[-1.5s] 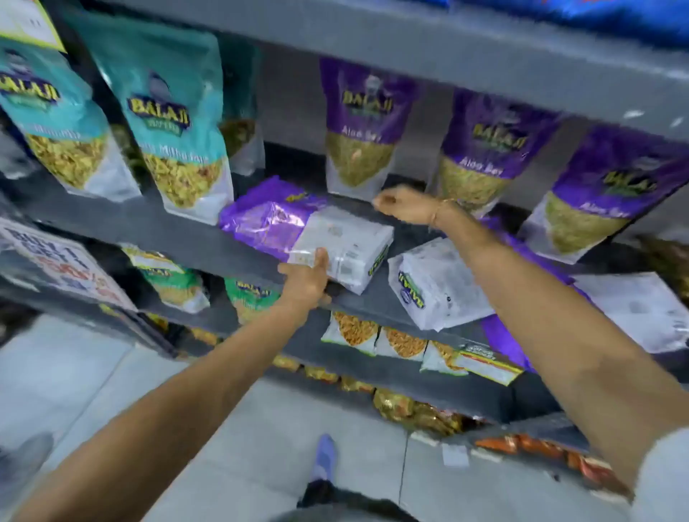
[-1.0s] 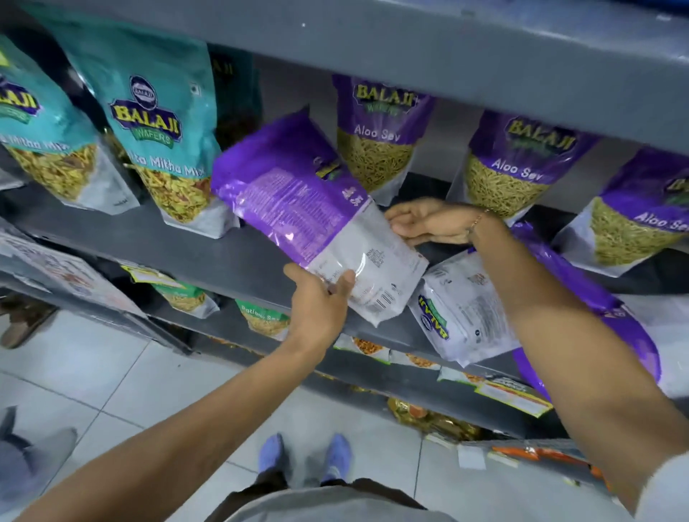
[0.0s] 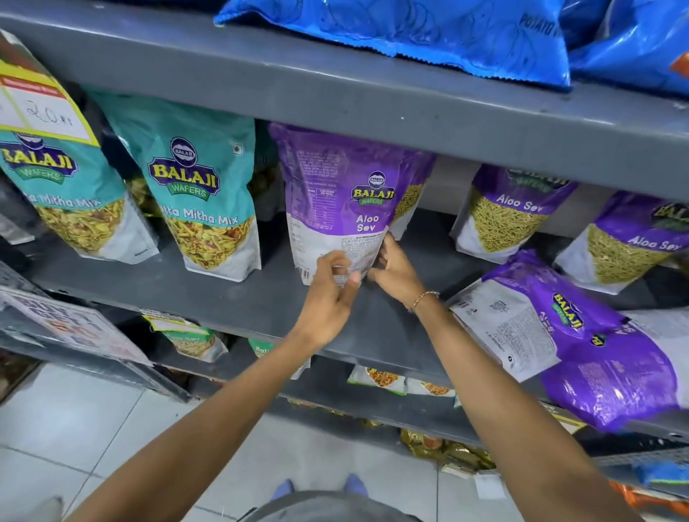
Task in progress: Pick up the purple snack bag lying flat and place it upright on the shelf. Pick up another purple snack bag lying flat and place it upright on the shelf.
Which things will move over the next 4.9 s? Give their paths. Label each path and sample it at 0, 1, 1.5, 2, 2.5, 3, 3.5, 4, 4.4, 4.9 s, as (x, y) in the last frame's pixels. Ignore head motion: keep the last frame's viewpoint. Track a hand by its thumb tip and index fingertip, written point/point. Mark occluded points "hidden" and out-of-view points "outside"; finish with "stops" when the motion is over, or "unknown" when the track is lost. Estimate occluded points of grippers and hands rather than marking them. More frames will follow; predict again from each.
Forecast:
purple Aloo Sev snack bag: (338, 202) (335, 206) (333, 210) (315, 207) stops
purple Aloo Sev snack bag: (527, 315) (527, 315) (527, 315) (525, 324) (535, 294) (478, 227) (473, 242) (467, 228) (472, 237) (471, 241)
left hand: (357, 273)/(345, 255) (329, 264)/(307, 215) (316, 276)/(287, 241) (482, 289)/(454, 317) (447, 307)/(434, 289) (439, 290)/(415, 265) (463, 326)/(429, 281) (446, 293)/(414, 250) (436, 310)/(408, 267) (641, 389)/(651, 401)
right hand: (358, 274)/(363, 233) (336, 267)/(365, 237) (339, 288)/(371, 255) (519, 337)/(506, 364) (473, 343)/(482, 343) (475, 292)/(492, 268) (463, 341)/(466, 315) (456, 291)/(473, 260) (452, 308)/(476, 277) outside

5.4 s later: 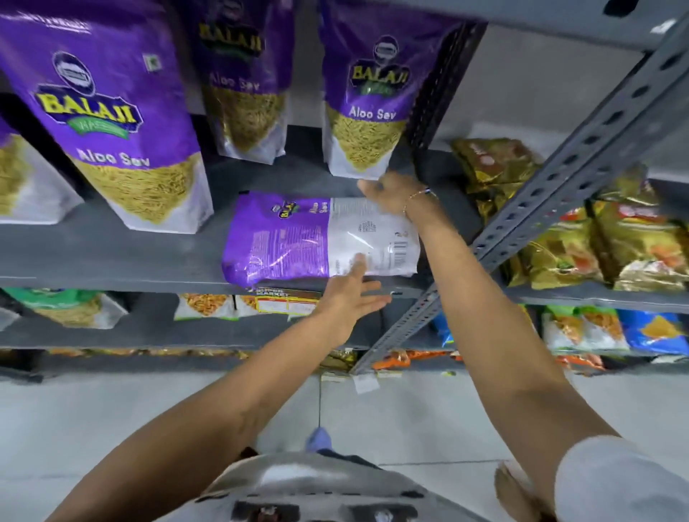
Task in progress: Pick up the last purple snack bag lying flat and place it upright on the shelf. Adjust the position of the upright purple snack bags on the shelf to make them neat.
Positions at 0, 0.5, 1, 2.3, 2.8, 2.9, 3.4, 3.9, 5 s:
purple Aloo Sev snack bag: (99, 116) (99, 116) (99, 116) (99, 116) (99, 116) (99, 116) (99, 116) (99, 116) (115, 115)
purple Aloo Sev snack bag: (321, 238) (303, 163) (318, 126) (310, 149) (389, 154) (395, 156) (380, 147) (384, 149) (397, 151)
left hand: (366, 254)/(369, 269) (366, 227)/(324, 228) (298, 190)/(274, 159) (292, 233)/(269, 173) (356, 237)/(336, 187) (361, 238)/(343, 187) (354, 231)/(337, 185) (356, 232)/(340, 183) (146, 209)/(106, 160)
right hand: (358, 180)/(376, 188) (393, 141)/(376, 168) (344, 192)/(354, 179) (308, 227)/(332, 196) (388, 212)/(390, 198) (428, 199)/(409, 188) (450, 147)/(446, 140) (463, 116)/(468, 111) (180, 214)/(211, 188)

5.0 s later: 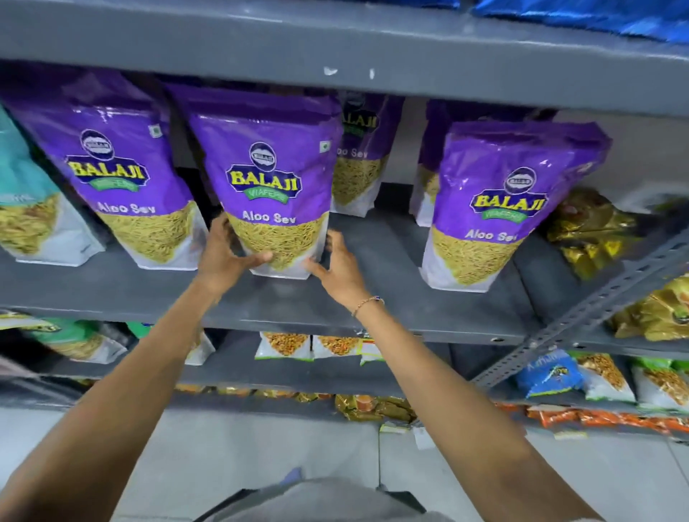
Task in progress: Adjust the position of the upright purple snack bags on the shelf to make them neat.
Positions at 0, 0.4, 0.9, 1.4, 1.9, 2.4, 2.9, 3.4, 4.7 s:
purple Aloo Sev snack bag: (113, 174) (113, 174) (113, 174) (113, 174) (113, 174) (113, 174) (159, 176) (215, 184) (193, 182)
purple Aloo Sev snack bag: (265, 183) (360, 193) (352, 189) (353, 189) (344, 188) stops
left hand: (274, 258)/(244, 218) (346, 267)/(314, 232) (335, 274)/(310, 241) (334, 273)/(315, 240) (333, 275)/(314, 244) (192, 243)/(152, 223) (167, 257)/(125, 213) (199, 266)/(159, 218) (200, 266)/(191, 234)
right hand: (303, 262)/(325, 239) (382, 267)/(387, 246) (382, 257)/(385, 248) (389, 255)/(391, 259) (373, 124)/(367, 108) (252, 199)/(234, 177) (199, 248)/(218, 232) (258, 252)/(259, 238) (140, 126)/(156, 109)

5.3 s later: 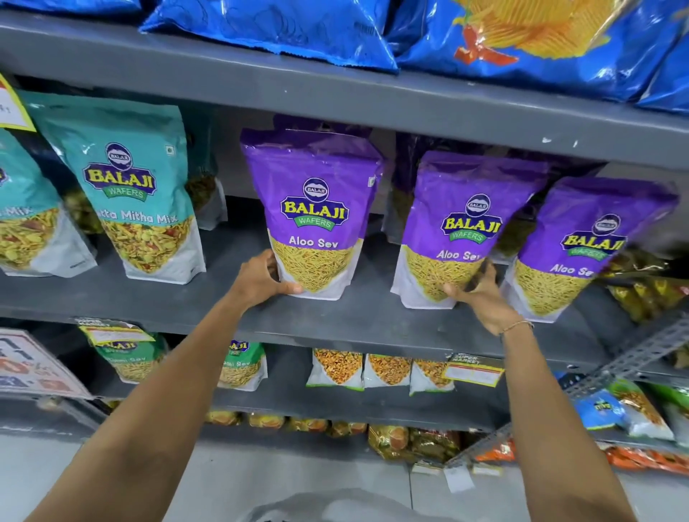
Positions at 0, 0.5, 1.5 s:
purple Aloo Sev snack bag: (465, 228) (452, 229) (434, 228)
purple Aloo Sev snack bag: (584, 248) (584, 248) (561, 245)
left hand: (304, 291)/(290, 260) (304, 290)/(290, 260) (419, 294)/(392, 261)
right hand: (440, 291)/(468, 258) (428, 294)/(440, 263) (548, 306)/(561, 282)

